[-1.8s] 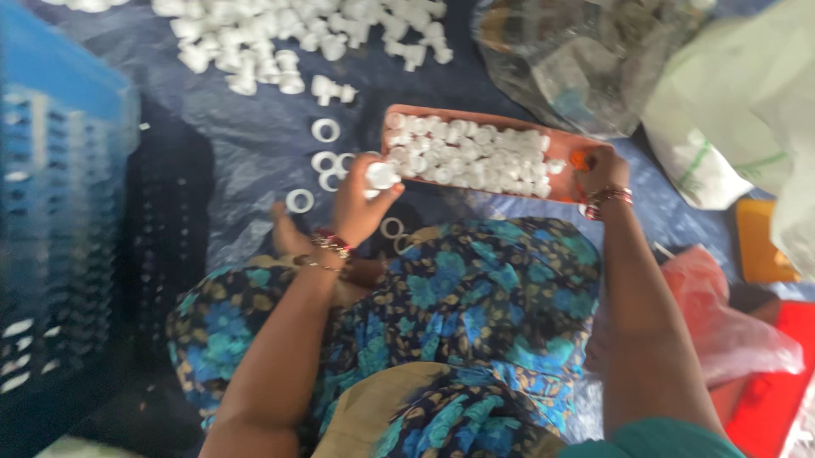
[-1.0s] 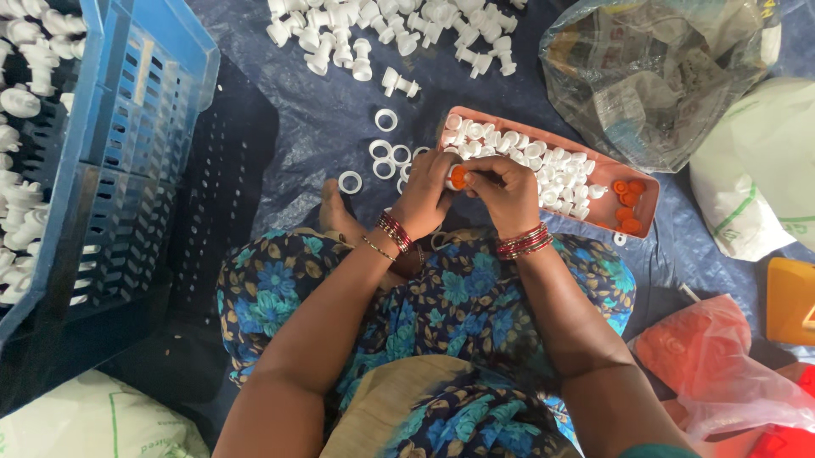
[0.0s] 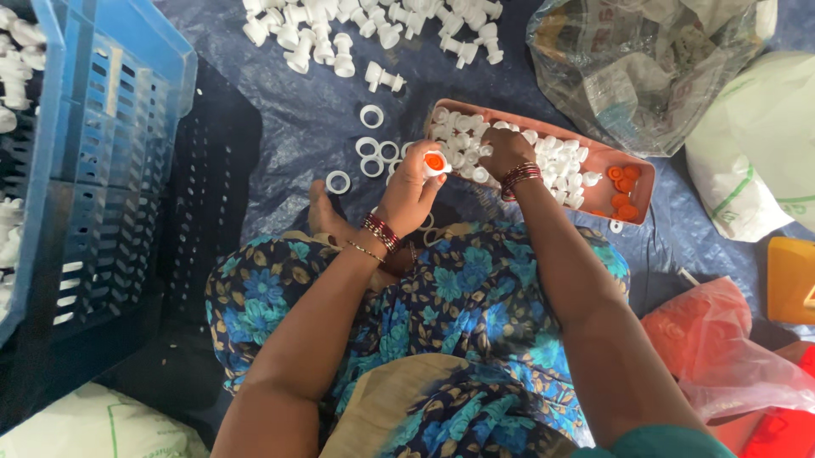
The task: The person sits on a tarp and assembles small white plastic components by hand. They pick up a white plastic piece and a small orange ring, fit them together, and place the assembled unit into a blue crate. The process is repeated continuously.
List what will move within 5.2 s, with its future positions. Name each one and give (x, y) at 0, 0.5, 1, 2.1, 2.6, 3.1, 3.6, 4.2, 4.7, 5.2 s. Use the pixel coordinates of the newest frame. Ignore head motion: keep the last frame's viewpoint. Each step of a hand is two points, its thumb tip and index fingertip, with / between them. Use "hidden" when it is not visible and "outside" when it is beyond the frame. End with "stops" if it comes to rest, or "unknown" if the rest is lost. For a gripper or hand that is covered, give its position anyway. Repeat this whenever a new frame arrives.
white plastic tap body: (434, 165) (431, 166) (430, 170) (405, 152) (431, 167) (432, 174) (432, 174) (440, 191) (235, 128) outside
white plastic tap body: (383, 79) (383, 79) (383, 79) (383, 79) (383, 79) (383, 79) (383, 79) (383, 79) (383, 79) (389, 107)
white plastic valve stem: hidden (464, 166) (444, 166) (416, 142) hidden hidden hidden hidden hidden hidden
white threaded ring: hidden hidden hidden hidden (452, 161) (445, 170) (444, 170) (447, 189) hidden hidden
left hand: (441, 176)/(436, 147) (438, 178)/(434, 147) (433, 184)/(433, 149) (415, 150)/(412, 136) (440, 180)/(431, 155) (439, 185)/(429, 150) (439, 185)/(428, 155) (443, 196)/(444, 189) (434, 199)/(441, 185) (376, 141)/(338, 131)
right hand: (482, 158)/(485, 141) (472, 160)/(466, 142) (447, 179)/(448, 159) (415, 221)/(412, 196) (455, 182)/(451, 147) (448, 180)/(444, 144) (454, 180)/(454, 128) (438, 178)/(442, 136) (438, 177)/(436, 169) (277, 29)/outside

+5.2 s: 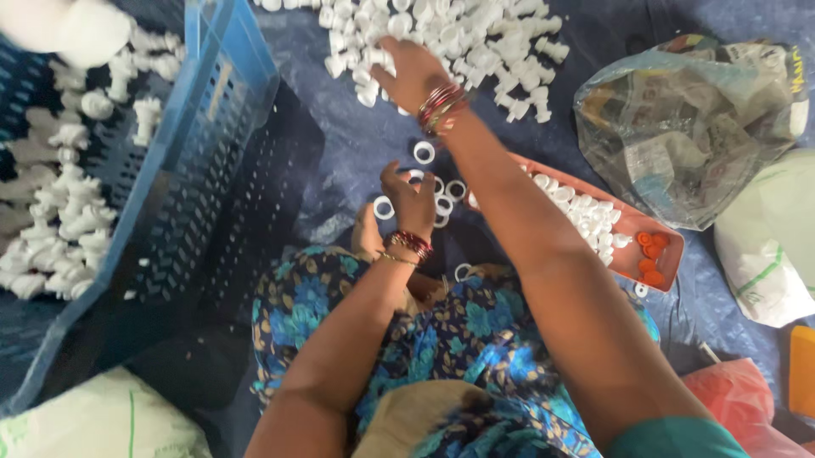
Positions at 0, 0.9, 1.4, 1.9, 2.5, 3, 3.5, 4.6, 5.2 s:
white plastic tap body: (455, 153) (475, 200) (491, 213) (489, 216) (490, 216) (490, 208) (489, 209) (491, 216) (457, 181)
orange washer: hidden hidden (622, 227) (494, 217) (486, 214) (484, 204) (483, 205) hidden hidden
white plastic valve stem: hidden hidden hidden hidden hidden hidden hidden (501, 217) (464, 173)
left hand: (430, 178)/(396, 163) (471, 197)/(466, 200) (493, 223)/(486, 199) (492, 224)/(490, 202) (486, 223)/(485, 199) (493, 217)/(487, 193) (491, 217)/(485, 193) (486, 228)/(489, 202) (459, 184)/(457, 166)
right hand: (369, 71)/(373, 35) (658, 275)/(675, 266) (622, 230)/(635, 225) (504, 219)/(507, 212) (509, 217)/(511, 208) (526, 200)/(524, 194) (516, 193)/(520, 191) (509, 215)/(508, 211) (440, 234)/(432, 222)

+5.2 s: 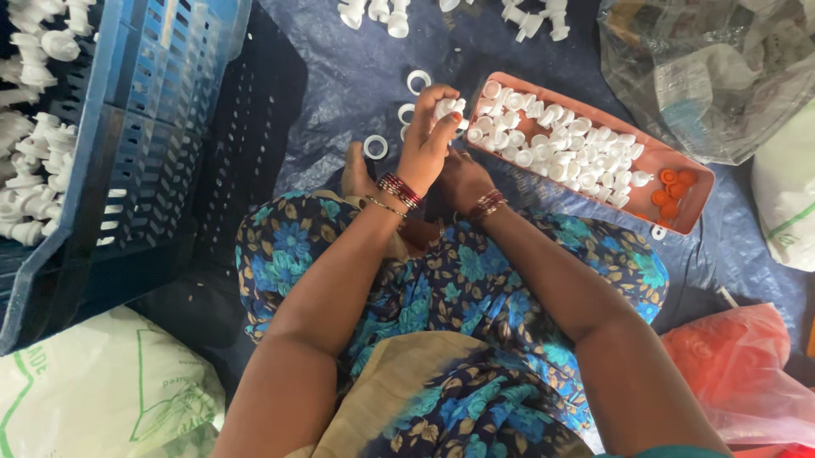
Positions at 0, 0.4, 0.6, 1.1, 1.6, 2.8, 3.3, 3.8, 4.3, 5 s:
white plastic tap body: (447, 113) (451, 117) (462, 122) (473, 147) (485, 144) (478, 152) (485, 161) (485, 179) (438, 19) hidden
white plastic tap body: (522, 22) (522, 22) (522, 22) (522, 22) (522, 22) (522, 22) (522, 22) (522, 22) (511, 22) (495, 22)
white plastic valve stem: (458, 104) (464, 110) (476, 115) hidden hidden hidden hidden hidden hidden hidden
white threaded ring: hidden hidden (513, 139) (492, 147) (499, 142) (490, 150) (492, 157) hidden hidden hidden
left hand: (453, 118)/(451, 95) (464, 122)/(461, 102) (472, 132)/(471, 110) (484, 157)/(481, 125) (482, 153)/(479, 136) (483, 161)/(478, 136) (481, 172)/(486, 162) (481, 181)/(482, 164) (422, 90)/(406, 86) (425, 102)/(430, 102)
right hand: (440, 177)/(432, 163) (450, 175)/(443, 154) (507, 144)/(504, 120) (499, 135)/(482, 117) (492, 167)/(494, 124) (501, 161)/(506, 106) (487, 158)/(494, 116) (484, 149)/(481, 143) (483, 27)/outside (490, 55)/(500, 21)

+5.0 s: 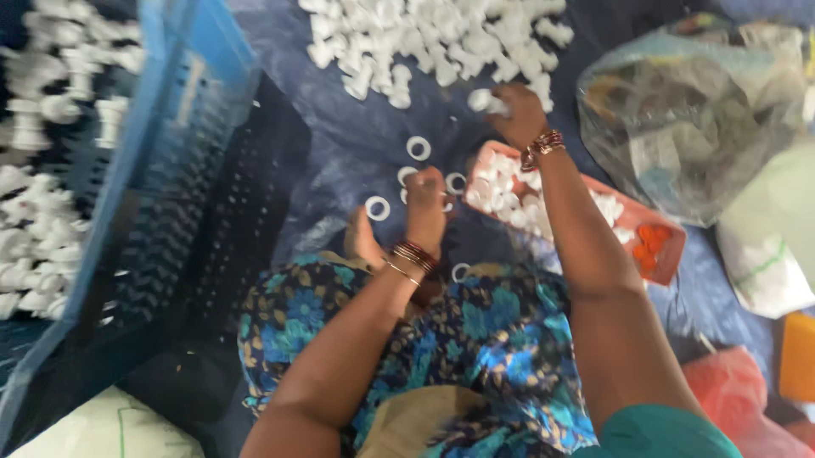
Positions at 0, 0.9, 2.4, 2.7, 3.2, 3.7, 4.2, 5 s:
white plastic tap body: (488, 103) (460, 214) (490, 226) (487, 224) (496, 220) (495, 221) (492, 220) (491, 231)
orange washer: hidden (657, 239) (504, 223) (497, 218) (495, 212) (493, 213) (492, 211) hidden
left hand: (435, 177)/(438, 176) (468, 207)/(465, 204) (506, 243)/(496, 210) (500, 238)/(495, 207) (503, 229)/(499, 213) (502, 228)/(500, 208) (501, 227)/(498, 206) (496, 241)/(494, 215)
right hand: (486, 131)/(493, 103) (646, 255)/(655, 246) (515, 231)/(517, 229) (516, 240)/(505, 227) (604, 192)/(601, 183) (545, 206)/(558, 199) (543, 203)/(560, 194) (505, 238)/(508, 216)

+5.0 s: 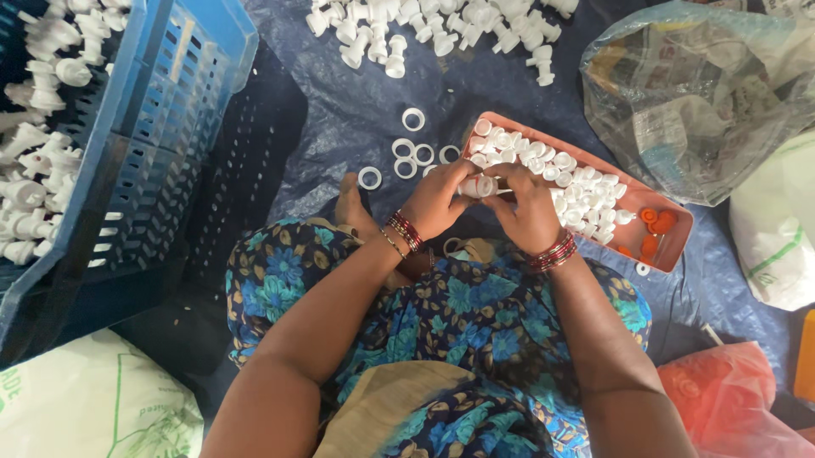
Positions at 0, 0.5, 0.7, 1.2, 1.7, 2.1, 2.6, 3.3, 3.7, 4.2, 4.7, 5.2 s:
white plastic tap body: (471, 187) (471, 186) (470, 184) (434, 132) (459, 118) (459, 112) (460, 124) (488, 154) (487, 145) (490, 149) (467, 170) (469, 173)
white plastic valve stem: (492, 188) (490, 187) (486, 185) (450, 122) hidden hidden hidden hidden hidden hidden hidden hidden
white threaded ring: hidden hidden hidden hidden hidden hidden hidden (547, 141) (523, 139) (507, 152) (485, 168) (485, 172)
left hand: (478, 200)/(477, 173) (480, 201)/(477, 170) (484, 202)/(478, 173) (448, 143)/(443, 124) (471, 122)/(474, 111) (470, 114)/(476, 101) (476, 125)/(477, 112) (498, 139)/(505, 129) (497, 133)/(503, 121) (495, 167)/(489, 130) (478, 179)/(470, 159) (477, 180)/(471, 158)
right hand: (487, 196)/(490, 173) (489, 199)/(490, 174) (489, 194)/(492, 176) (442, 201)/(441, 183) (415, 212)/(404, 196) (414, 204)/(404, 189) (416, 192)/(406, 178) (545, 131)/(540, 111) (513, 154)/(505, 138) (501, 167)/(509, 140) (489, 180)/(489, 150) (489, 183)/(499, 132)

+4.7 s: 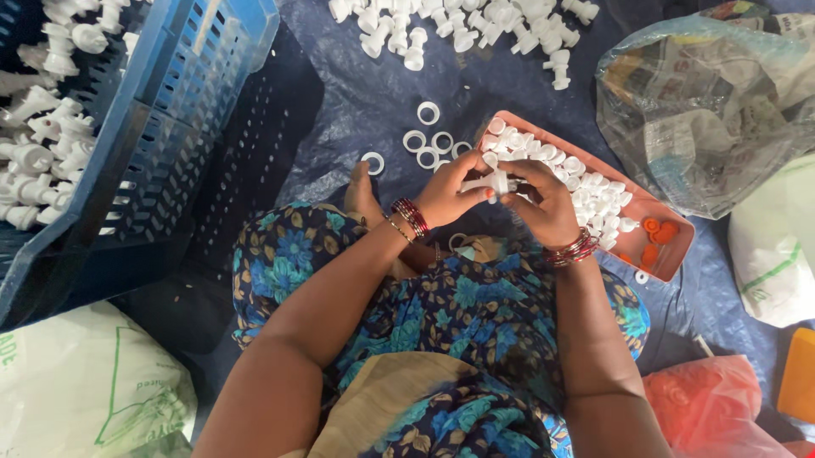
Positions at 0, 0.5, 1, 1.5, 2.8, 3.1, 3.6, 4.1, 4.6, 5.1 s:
white plastic tap body: (483, 183) (483, 186) (484, 192) (484, 198) (464, 86) (29, 6) hidden hidden hidden hidden
white plastic tap body: (415, 50) (415, 50) (415, 50) (415, 50) (415, 50) (401, 43) (481, 158) (465, 162) (482, 171) (487, 175)
orange washer: hidden hidden hidden hidden hidden hidden hidden hidden (614, 204) (502, 174)
white threaded ring: (500, 182) (500, 186) (501, 192) (498, 199) hidden hidden hidden hidden hidden hidden
left hand: (493, 192)/(486, 172) (491, 194)/(486, 171) (493, 195)/(489, 182) (492, 203)/(491, 186) (456, 144)/(426, 131) (439, 148)/(422, 130) (481, 168)/(473, 128) (490, 181)/(483, 156) (500, 185)/(490, 153) (498, 192)/(499, 158)
right hand: (505, 195)/(505, 164) (504, 198)/(517, 147) (507, 195)/(527, 142) (502, 192)/(513, 148) (506, 68)/(493, 76) (389, 59)/(399, 30) (493, 157)/(485, 147) (655, 250)/(661, 248) (616, 205)/(620, 198) (510, 177)/(515, 172)

